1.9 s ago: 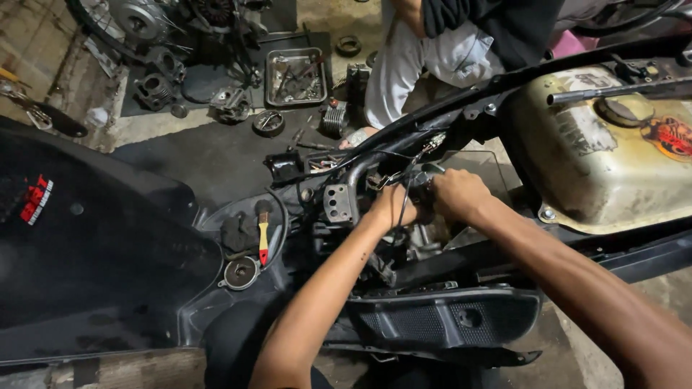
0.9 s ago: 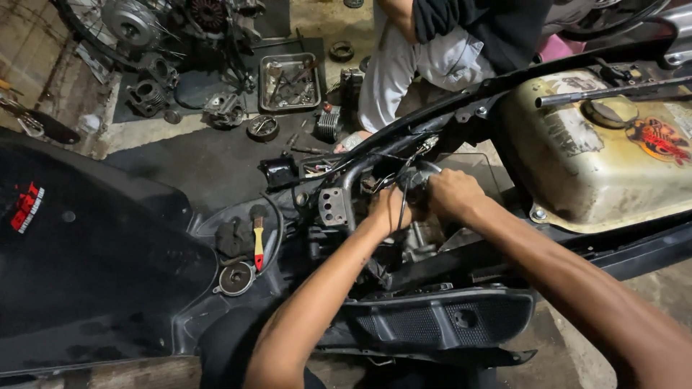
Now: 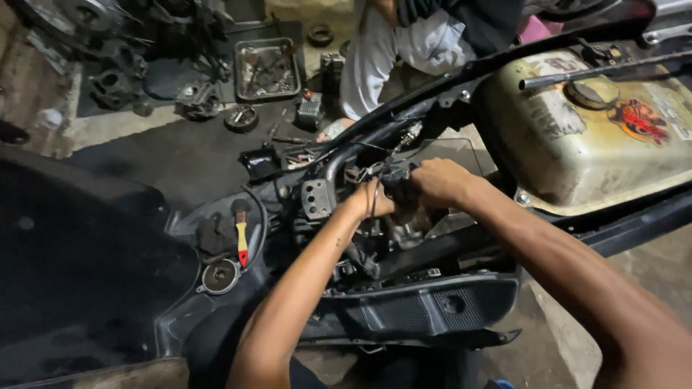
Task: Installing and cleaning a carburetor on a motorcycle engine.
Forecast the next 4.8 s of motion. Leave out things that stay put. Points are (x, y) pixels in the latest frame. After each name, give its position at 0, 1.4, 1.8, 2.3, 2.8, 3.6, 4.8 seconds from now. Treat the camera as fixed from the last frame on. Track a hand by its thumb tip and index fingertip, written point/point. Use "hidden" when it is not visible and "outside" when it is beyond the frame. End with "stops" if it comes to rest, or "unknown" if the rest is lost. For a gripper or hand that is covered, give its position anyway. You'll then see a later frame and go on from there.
left hand: (399, 200)/(388, 193) (416, 216)/(385, 180) (419, 199)/(403, 185) (403, 211)/(387, 193) (400, 200)/(388, 193) (409, 213)/(398, 194) (402, 194)/(391, 182)
right hand: (424, 197)/(423, 191) (423, 196)/(425, 188) (420, 180)/(427, 175) (424, 199)/(428, 193) (421, 183)/(427, 183) (422, 198)/(429, 194) (423, 177)/(430, 181)

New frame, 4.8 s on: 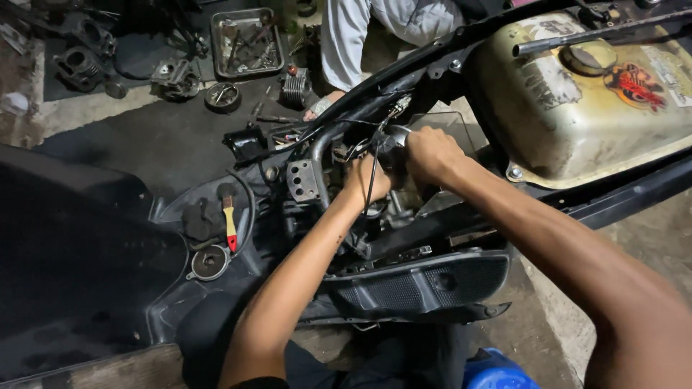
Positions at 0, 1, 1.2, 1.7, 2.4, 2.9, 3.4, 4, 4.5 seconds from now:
left hand: (392, 174)/(379, 163) (393, 171)/(383, 170) (383, 179)/(378, 183) (380, 171)/(376, 172) (393, 180)/(376, 170) (387, 175)/(377, 170) (394, 181)/(380, 172) (385, 180)/(373, 168) (395, 184)/(378, 173)
right hand: (413, 156)/(419, 160) (411, 161)/(418, 160) (408, 157)/(419, 155) (410, 163)/(416, 160) stops

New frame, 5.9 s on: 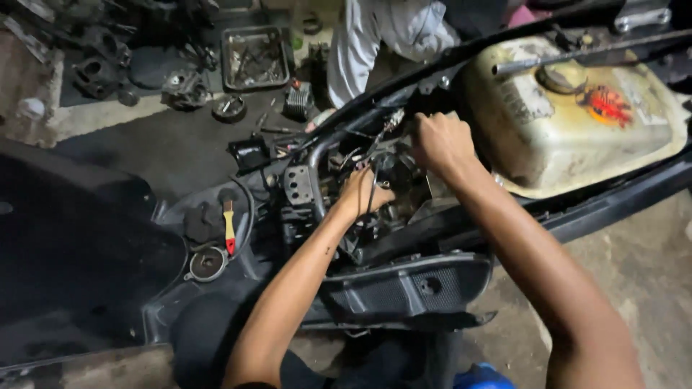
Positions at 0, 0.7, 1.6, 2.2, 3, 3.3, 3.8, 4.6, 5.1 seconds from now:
silver metal carburetor: (389, 171) (382, 163) (373, 177) stops
left hand: (397, 190)/(386, 174) (399, 185)/(384, 156) (388, 193)/(382, 185) (385, 199)/(382, 193) (370, 196)/(372, 185) (366, 197)/(366, 191) (370, 197)/(370, 187) (368, 206)/(369, 188) (368, 203)/(370, 189)
right hand: (419, 143)/(420, 126) (403, 126)/(405, 119) (379, 176)/(388, 152) (375, 177)/(389, 174) (394, 181)/(387, 156) (397, 185)/(373, 157) (392, 189)/(372, 151) (396, 186)/(377, 162) (387, 184)/(383, 163)

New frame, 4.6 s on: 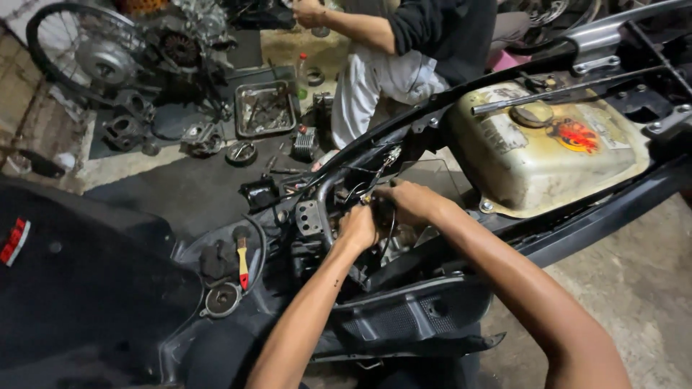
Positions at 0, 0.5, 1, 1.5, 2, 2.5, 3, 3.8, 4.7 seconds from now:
right hand: (398, 214)/(379, 193) (389, 212)/(384, 194) (387, 204)/(385, 188) (388, 205)/(381, 185) (392, 208)/(382, 191) (383, 207)/(380, 194) (394, 209)/(374, 189) (384, 209)/(374, 189) (385, 212)/(383, 198)

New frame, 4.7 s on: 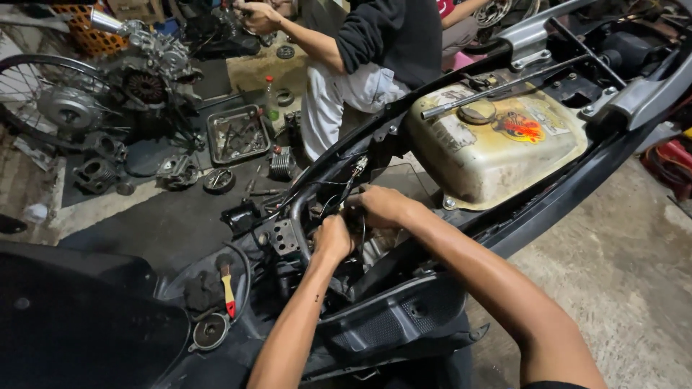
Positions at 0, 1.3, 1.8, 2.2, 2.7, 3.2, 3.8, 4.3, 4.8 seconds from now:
throttle slide with black cap and cable: hidden hidden hidden hidden hidden (353, 188) (336, 192) (280, 199) (268, 198)
left hand: (347, 230)/(345, 217) (345, 231)/(346, 218) (344, 231)/(346, 222) (343, 227)/(344, 215) (338, 227)/(340, 218) (345, 239)/(341, 226) (369, 236)/(356, 224) (374, 237)/(355, 216) (366, 228)/(344, 215)
right hand: (357, 219)/(354, 206) (361, 217)/(347, 199) (363, 213)/(348, 199) (359, 225)/(345, 193) (366, 215)/(344, 185) (346, 208)/(344, 173) (337, 202)/(321, 172) (278, 200)/(268, 185) (269, 199)/(259, 185)

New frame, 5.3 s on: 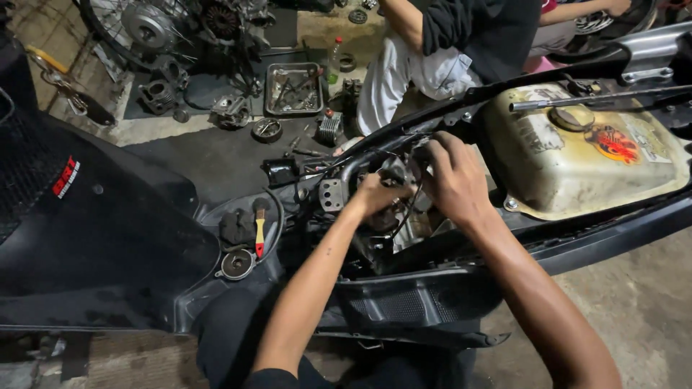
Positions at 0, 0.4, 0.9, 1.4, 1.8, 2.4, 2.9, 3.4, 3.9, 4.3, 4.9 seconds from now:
silver metal carburetor: (391, 182) (380, 182) (320, 158) (256, 210) (257, 219) (261, 218) (259, 217) (257, 217) (259, 216) (265, 216) (253, 222)
throttle slide with black cap and cable: (425, 160) (426, 163) (415, 162) (337, 145) (319, 146) (311, 169) (316, 171) (328, 173) (330, 172) (319, 173) (348, 158)
left hand: (415, 192)/(403, 180) (396, 165)/(393, 174) (318, 139)/(334, 157) (239, 205)/(275, 209) (244, 218)/(276, 219) (249, 215)/(273, 219) (250, 214)/(269, 221) (249, 212)/(266, 218) (254, 210)/(269, 219) (259, 210)/(273, 218) (244, 219)/(266, 221)
right hand: (422, 158)/(428, 141) (423, 167)/(436, 156) (406, 163)/(424, 146) (338, 147)/(332, 134) (314, 149)/(319, 138) (317, 178)/(310, 158) (322, 177)/(305, 159) (349, 173)/(355, 177) (351, 174)/(356, 176) (332, 178)/(325, 172) (353, 164)/(352, 156)

